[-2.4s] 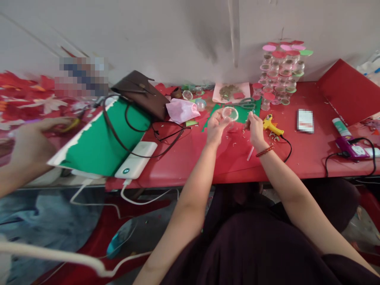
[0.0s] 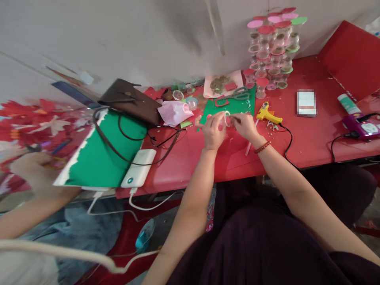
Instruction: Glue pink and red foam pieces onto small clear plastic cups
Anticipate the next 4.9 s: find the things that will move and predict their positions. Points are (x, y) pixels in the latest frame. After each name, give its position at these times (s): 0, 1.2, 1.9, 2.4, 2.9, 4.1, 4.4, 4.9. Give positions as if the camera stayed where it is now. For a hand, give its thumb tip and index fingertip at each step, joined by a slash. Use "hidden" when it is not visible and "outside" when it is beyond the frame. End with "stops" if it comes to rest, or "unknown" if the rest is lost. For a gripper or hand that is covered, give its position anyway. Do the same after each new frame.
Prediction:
small clear plastic cup: (226, 120) (222, 120) (220, 118) (220, 123) (216, 133) (220, 122) (220, 120) (224, 121)
left hand: (225, 122)/(226, 114) (226, 126)/(223, 113) (226, 122)/(218, 109) (225, 122)/(220, 112) (222, 124)/(224, 122) (226, 126)/(219, 113) (226, 124)/(220, 112) (224, 123)/(226, 113)
right hand: (231, 118)/(229, 125) (235, 117)/(231, 120) (224, 119)/(229, 125) (228, 117)/(224, 118) (226, 122)/(227, 128) (232, 118)/(233, 116) (231, 120)/(228, 122) (232, 122)/(230, 126)

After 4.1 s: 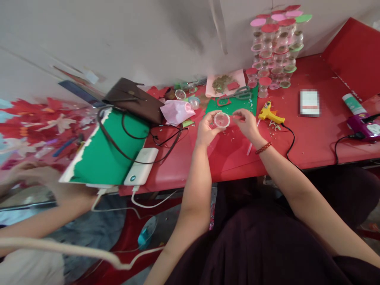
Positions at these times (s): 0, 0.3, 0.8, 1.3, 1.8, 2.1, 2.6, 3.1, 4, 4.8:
small clear plastic cup: (221, 121) (222, 119) (226, 120) (221, 119) (225, 119) (225, 121) (230, 122) stops
left hand: (228, 125)/(221, 112) (228, 124)/(222, 111) (226, 123)/(228, 113) (228, 121)/(222, 110) (230, 121)/(225, 111) (232, 122)/(225, 112) (236, 126)/(230, 114) (234, 125)/(227, 112) (231, 123)/(228, 113) (231, 123)/(230, 113)
right hand: (234, 117)/(235, 116) (232, 119)/(229, 121) (233, 122)/(231, 126) (235, 112)/(236, 117) (231, 116)/(228, 116) (234, 117)/(229, 117) (235, 122)/(234, 124) (236, 117)/(233, 118) stops

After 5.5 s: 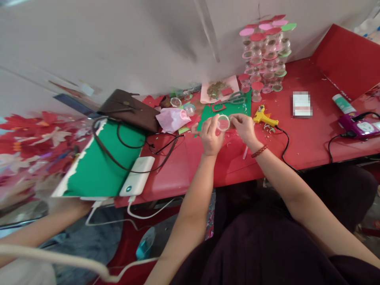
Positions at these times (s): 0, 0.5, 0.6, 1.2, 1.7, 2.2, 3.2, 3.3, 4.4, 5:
small clear plastic cup: (222, 123) (215, 121) (216, 120) (215, 117) (220, 121) stops
yellow hot glue gun: (264, 118) (264, 116) (262, 114) (262, 100) (239, 120) (239, 123) (242, 121) (243, 121) (246, 117) (246, 117)
right hand: (231, 117)/(229, 119) (255, 118)/(253, 113) (261, 121)/(262, 116) (253, 107)/(256, 113) (236, 125)/(240, 130) (234, 131)/(238, 130) (235, 127)/(241, 130) (236, 127)/(243, 130) (239, 124)/(244, 125) (239, 124)/(245, 126)

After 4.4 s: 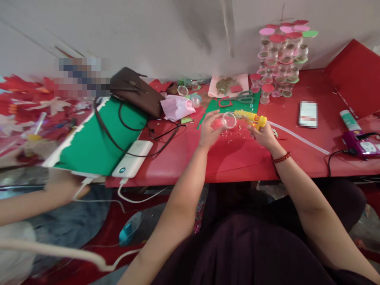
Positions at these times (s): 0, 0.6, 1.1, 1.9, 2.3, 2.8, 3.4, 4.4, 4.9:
small clear plastic cup: (227, 121) (226, 120) (224, 118) (220, 116) (220, 116) (218, 115) (219, 115) (222, 117) (225, 119)
left hand: (229, 127)/(224, 115) (228, 126)/(222, 115) (226, 124)/(220, 114) (222, 121)/(216, 111) (223, 121)/(216, 111) (221, 120)/(214, 111) (221, 119)/(213, 112) (224, 120)/(217, 113) (230, 123)/(221, 115)
right hand: (243, 124)/(248, 126) (243, 124)/(249, 127) (243, 124)/(249, 126) (243, 125)/(247, 128) (243, 125)/(245, 128) (242, 126)/(244, 128) (241, 129)/(242, 129) stops

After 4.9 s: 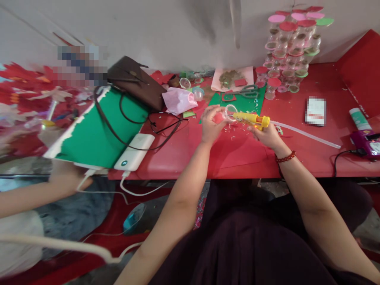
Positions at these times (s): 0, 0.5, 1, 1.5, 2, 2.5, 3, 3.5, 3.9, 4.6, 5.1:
small clear plastic cup: (229, 114) (230, 116) (229, 114) (227, 112) (225, 111) (223, 109) (222, 108) (223, 110) (223, 110) (208, 102) (206, 100)
yellow hot glue gun: (252, 119) (252, 119) (253, 119) (252, 120) (253, 119) (254, 119) (256, 117) (258, 115) (258, 114) (269, 111) (273, 114)
red foam piece: (235, 119) (235, 119) (235, 119) (235, 119) (235, 119) (235, 119) (235, 119) (235, 119) (235, 119) (235, 119) (228, 111)
left hand: (233, 119)/(225, 110) (236, 121)/(226, 111) (232, 120)/(225, 111) (230, 118)/(222, 109) (228, 116)/(219, 108) (225, 115)/(216, 106) (224, 114)/(216, 106) (226, 116)/(218, 107) (226, 116)/(219, 107) (212, 106)/(206, 99) (210, 105)/(205, 99)
right hand: (243, 126)/(246, 127) (243, 126)/(246, 126) (243, 126)/(246, 127) (242, 127)/(245, 127) (243, 128)/(247, 128) (244, 126)/(247, 127) (246, 123)/(246, 122) (247, 121)/(247, 120) (247, 120)/(249, 122) (270, 117)/(271, 111) (239, 114)/(237, 110)

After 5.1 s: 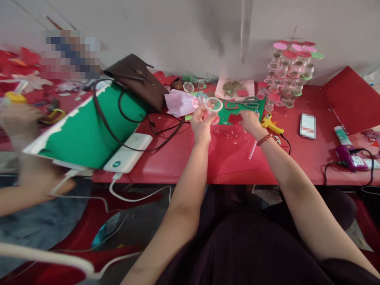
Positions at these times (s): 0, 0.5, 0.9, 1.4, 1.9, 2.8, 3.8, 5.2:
small clear plastic cup: (213, 107) (228, 117) (224, 119) (228, 121) (234, 123) (242, 118) (242, 118) (238, 122)
red foam piece: (235, 120) (246, 110) (231, 114) (234, 113) (243, 112) (247, 114) (254, 113) (243, 114)
left hand: (218, 112)/(211, 105) (232, 122)/(225, 113) (232, 123)/(225, 113) (230, 120)/(225, 114) unknown
right hand: (240, 123)/(238, 118) (247, 120)/(243, 112) (237, 132)/(228, 110) (242, 128)/(241, 107) (244, 118)/(241, 118) (255, 111)/(252, 120) (256, 112)/(252, 118) (245, 120)/(243, 118)

